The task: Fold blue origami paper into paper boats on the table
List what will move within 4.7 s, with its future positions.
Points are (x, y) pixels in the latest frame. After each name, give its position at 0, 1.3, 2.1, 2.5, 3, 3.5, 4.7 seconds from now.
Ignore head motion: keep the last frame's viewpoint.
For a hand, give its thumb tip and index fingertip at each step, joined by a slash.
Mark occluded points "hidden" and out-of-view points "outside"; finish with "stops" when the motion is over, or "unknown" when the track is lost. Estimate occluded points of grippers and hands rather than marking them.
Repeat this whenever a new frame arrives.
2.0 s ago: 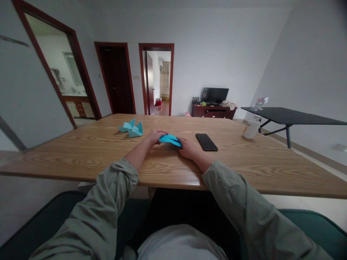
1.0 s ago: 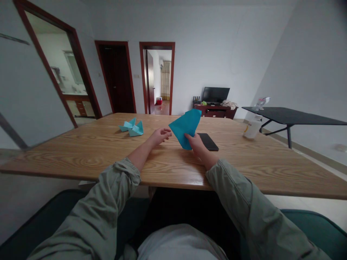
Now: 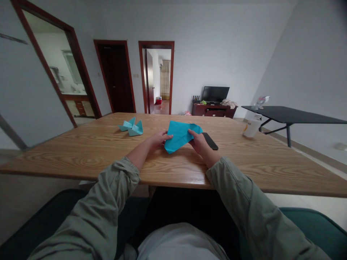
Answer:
bright blue origami paper: (179, 135) (176, 131) (174, 130) (174, 136) (175, 130) (171, 131) (170, 140)
left hand: (173, 136)/(173, 134) (165, 129)/(163, 128) (163, 128)/(161, 127) (161, 135)/(161, 132) (156, 136)/(160, 129) (159, 132)/(158, 132) (158, 145)/(158, 145)
right hand: (188, 130)/(190, 129) (188, 135)/(186, 136) (188, 136)/(185, 137) (189, 137)/(186, 134) (197, 134)/(188, 128) (188, 136)/(184, 131) (182, 150)/(181, 145)

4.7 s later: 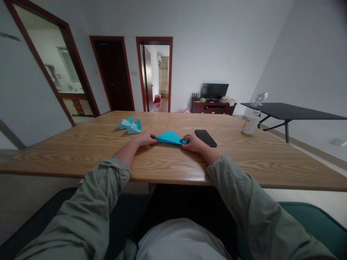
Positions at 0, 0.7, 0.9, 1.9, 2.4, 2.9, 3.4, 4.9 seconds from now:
left hand: (158, 143)/(157, 143) (157, 140)/(157, 135) (156, 138)/(154, 136) (157, 143)/(156, 137) (156, 136)/(154, 135) (158, 142)/(157, 140) (158, 140)/(155, 138) (159, 139)/(157, 134)
right hand: (182, 147)/(180, 142) (186, 139)/(184, 135) (188, 139)/(187, 136) (187, 141)/(186, 135) (187, 140)/(186, 141) (187, 141)/(186, 141) (189, 138)/(187, 141) (177, 145)/(179, 138)

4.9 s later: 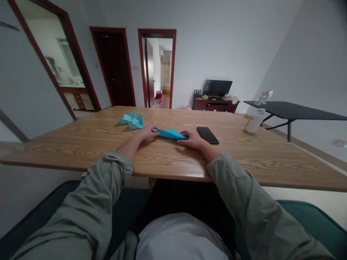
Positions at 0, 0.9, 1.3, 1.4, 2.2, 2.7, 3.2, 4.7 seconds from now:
bright blue origami paper: (172, 134) (172, 129) (177, 130) (177, 129) (180, 129) (177, 124) (176, 121) (173, 124)
left hand: (160, 135)/(158, 130) (160, 134)/(159, 132) (165, 131)/(163, 128) (165, 130)/(163, 127) (167, 129)/(165, 130) (167, 127)/(165, 131) (165, 125)/(165, 128) (162, 128)/(158, 133)
right hand: (178, 141)/(180, 135) (184, 137)/(185, 140) (181, 138)/(182, 139) (181, 138)/(182, 140) (180, 136)/(182, 138) (186, 129)/(187, 125) (193, 122)/(197, 123) (188, 128)/(189, 134)

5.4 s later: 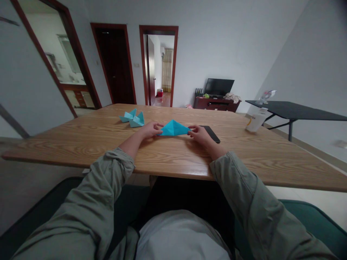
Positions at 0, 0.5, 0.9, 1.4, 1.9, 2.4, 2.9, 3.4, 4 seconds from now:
left hand: (164, 133)/(164, 127) (163, 136)/(163, 129) (161, 137)/(161, 134) (161, 134)/(162, 133) (159, 135)/(159, 135) (177, 140)/(174, 132) (177, 141)/(172, 133) (173, 138)/(167, 130) (169, 137)/(166, 126)
right hand: (188, 132)/(187, 129) (189, 136)/(187, 132) (188, 137)/(187, 134) (188, 136)/(186, 133) (189, 138)/(186, 137) (179, 139)/(177, 136) (176, 141)/(173, 134) (175, 140)/(176, 134) (177, 141)/(179, 129)

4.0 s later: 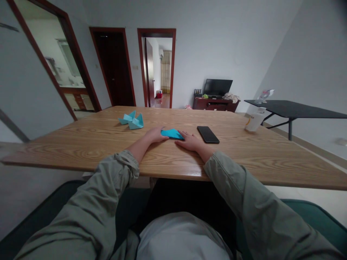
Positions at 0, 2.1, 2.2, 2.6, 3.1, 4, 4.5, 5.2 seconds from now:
bright blue origami paper: (172, 134) (178, 134) (178, 134) (181, 130) (181, 128) (177, 139) stops
left hand: (168, 138)/(165, 127) (164, 125)/(168, 123) (165, 125)/(169, 123) (179, 126)/(169, 114) (181, 127)/(177, 119) (167, 139)/(172, 136) (174, 148)/(175, 136) (175, 141)/(174, 141)
right hand: (175, 142)/(178, 130) (180, 120)/(179, 107) (178, 124)/(178, 110) (179, 129)/(178, 122) (180, 128)/(174, 126) (186, 141)/(180, 133) (177, 153)/(175, 139) (180, 143)/(178, 137)

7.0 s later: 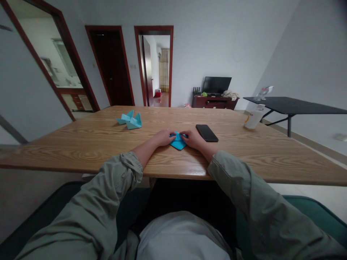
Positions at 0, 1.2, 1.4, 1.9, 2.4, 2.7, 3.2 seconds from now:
bright blue origami paper: (178, 141) (178, 142) (179, 142) (179, 141) (178, 141) (181, 141) (178, 133)
left hand: (176, 137)/(176, 136) (177, 141)/(179, 140) (181, 148)/(181, 140) (177, 150)/(175, 140) (173, 146)/(172, 142) (177, 142)/(174, 137) (176, 136)/(176, 132)
right hand: (182, 136)/(180, 134) (181, 138)/(179, 136) (181, 138)/(179, 136) (185, 137)/(182, 135) (188, 135)/(185, 134) (186, 134)/(184, 134) (189, 126)/(188, 127)

